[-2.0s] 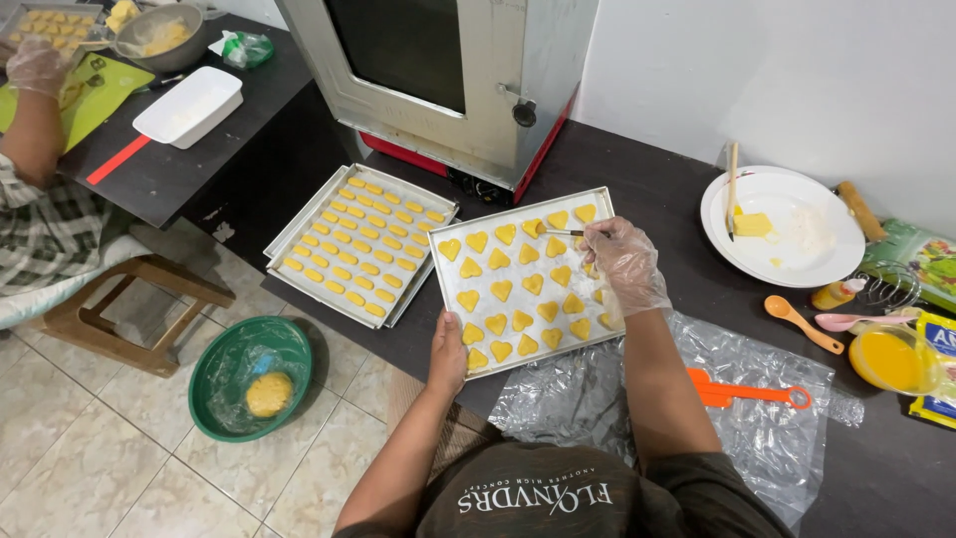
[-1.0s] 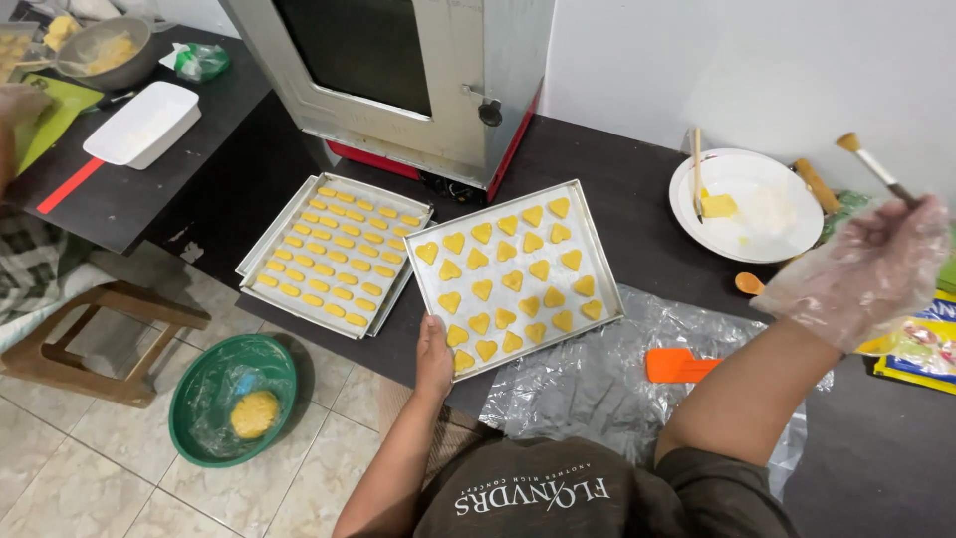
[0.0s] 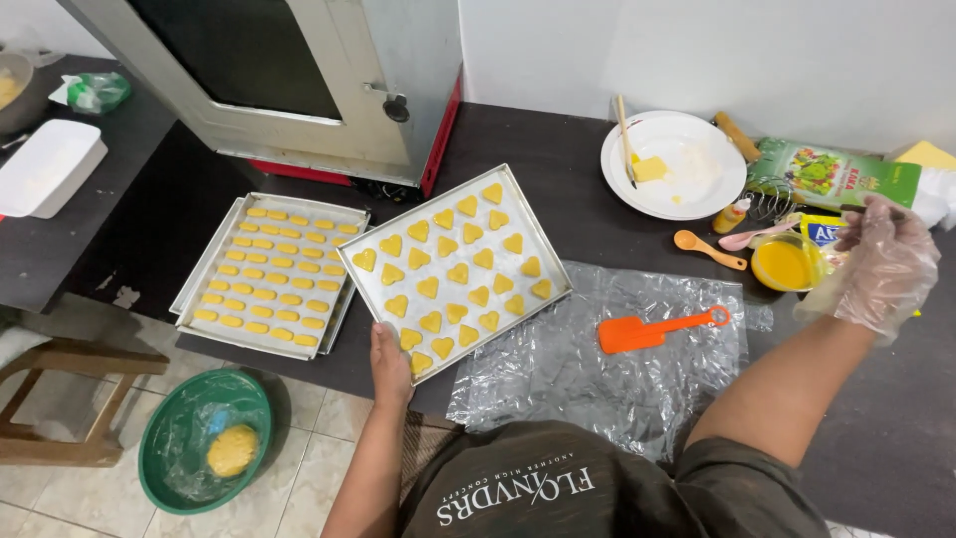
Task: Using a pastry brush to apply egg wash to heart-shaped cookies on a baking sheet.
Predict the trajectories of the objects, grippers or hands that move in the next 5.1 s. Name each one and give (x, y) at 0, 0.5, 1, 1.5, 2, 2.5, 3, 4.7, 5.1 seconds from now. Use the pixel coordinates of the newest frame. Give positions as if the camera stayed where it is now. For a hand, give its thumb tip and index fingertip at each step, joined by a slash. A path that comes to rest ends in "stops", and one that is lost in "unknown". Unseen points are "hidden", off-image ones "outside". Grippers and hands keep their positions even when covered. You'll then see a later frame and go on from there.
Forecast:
small pastry brush: (851, 209) (817, 218) (810, 219) (809, 214) (810, 247) (812, 246) (822, 244) hidden hidden
right hand: (877, 200)/(867, 201) (851, 199)/(841, 195) (850, 201)/(838, 196) (844, 207)/(835, 208) (835, 227)/(840, 240) (838, 227)/(837, 238) (850, 230)/(844, 237) unknown

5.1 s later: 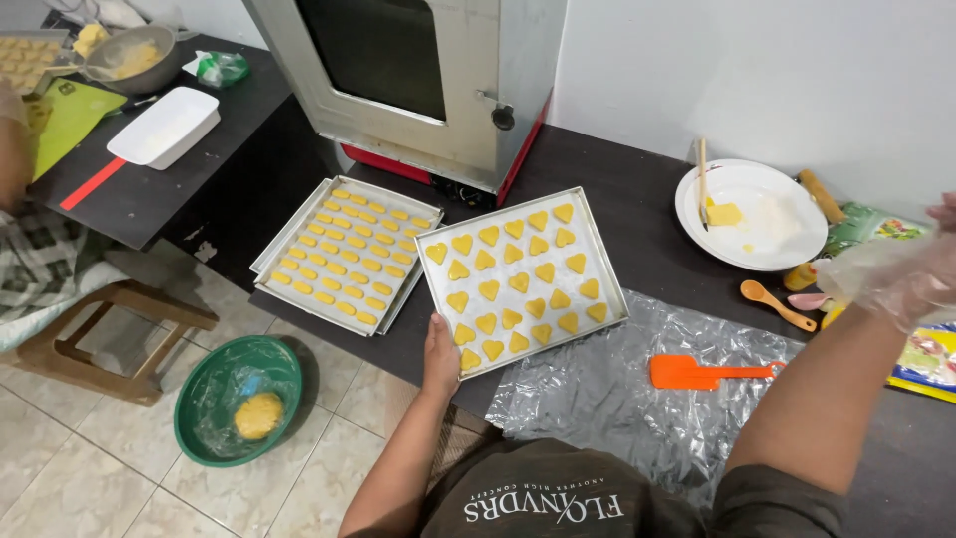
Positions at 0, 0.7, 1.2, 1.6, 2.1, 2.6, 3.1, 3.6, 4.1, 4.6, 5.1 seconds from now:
small pastry brush: hidden (548, 217) (541, 226) (625, 195) (639, 195) (580, 214) (562, 221) (560, 223) (567, 225) (576, 223) (567, 227)

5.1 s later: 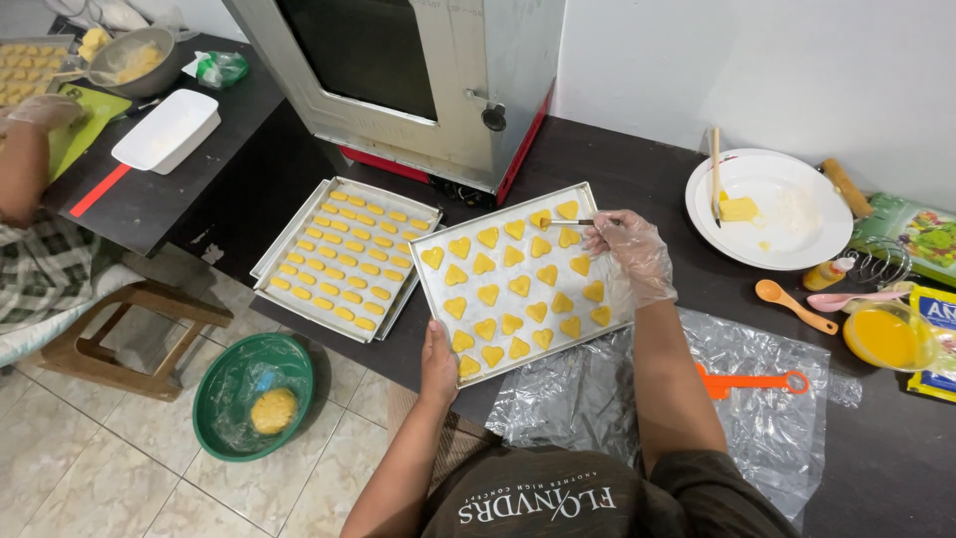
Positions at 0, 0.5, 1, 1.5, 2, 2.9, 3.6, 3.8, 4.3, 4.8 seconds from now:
small pastry brush: (572, 223) (574, 217) (575, 222) (578, 228) (569, 217) (582, 221) (781, 256) (853, 269) outside (929, 325)
right hand: (598, 219)/(597, 216) (594, 218)/(597, 213) (598, 220)/(598, 222) (601, 224)/(602, 230) (593, 217)/(592, 217) (611, 216)/(608, 218) outside unknown

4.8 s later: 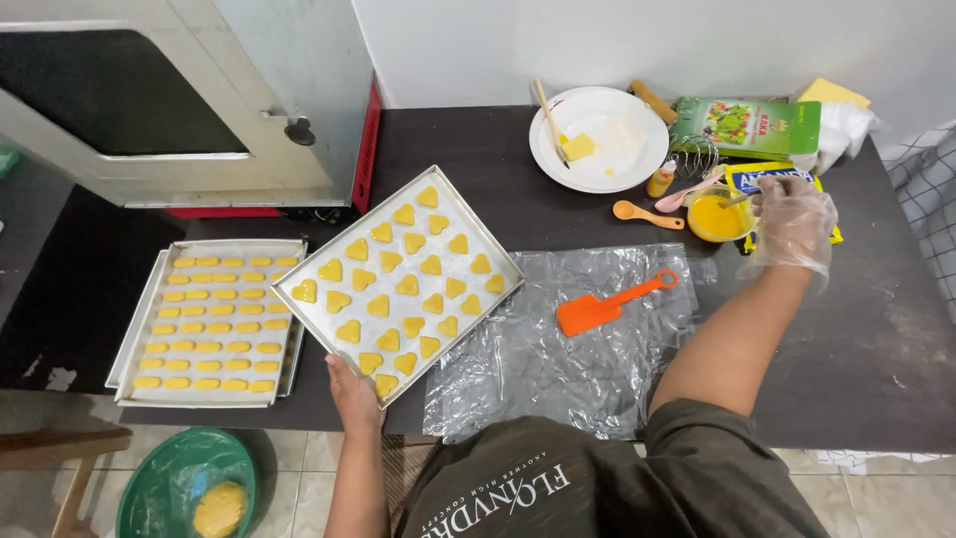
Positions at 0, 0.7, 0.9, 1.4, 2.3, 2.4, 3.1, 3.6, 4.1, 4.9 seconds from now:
small pastry brush: (742, 197) (741, 195) (740, 194) (747, 187) (728, 191) (729, 188) (663, 111) (604, 42) (450, 178) (443, 196)

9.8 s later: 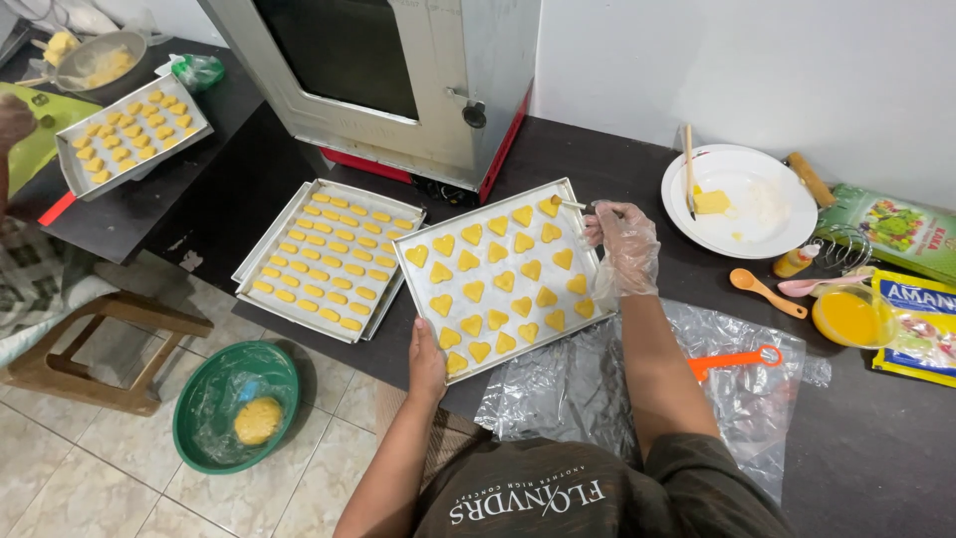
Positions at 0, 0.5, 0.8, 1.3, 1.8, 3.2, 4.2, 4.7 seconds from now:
small pastry brush: (581, 205) (583, 214) (633, 178) outside outside (877, 307) (909, 299) (885, 293)
right hand: (600, 207)/(601, 208) (601, 212)/(600, 214) (670, 187)/(667, 189) outside outside (906, 293)/(893, 297) outside/(950, 302) (934, 284)/(929, 301)

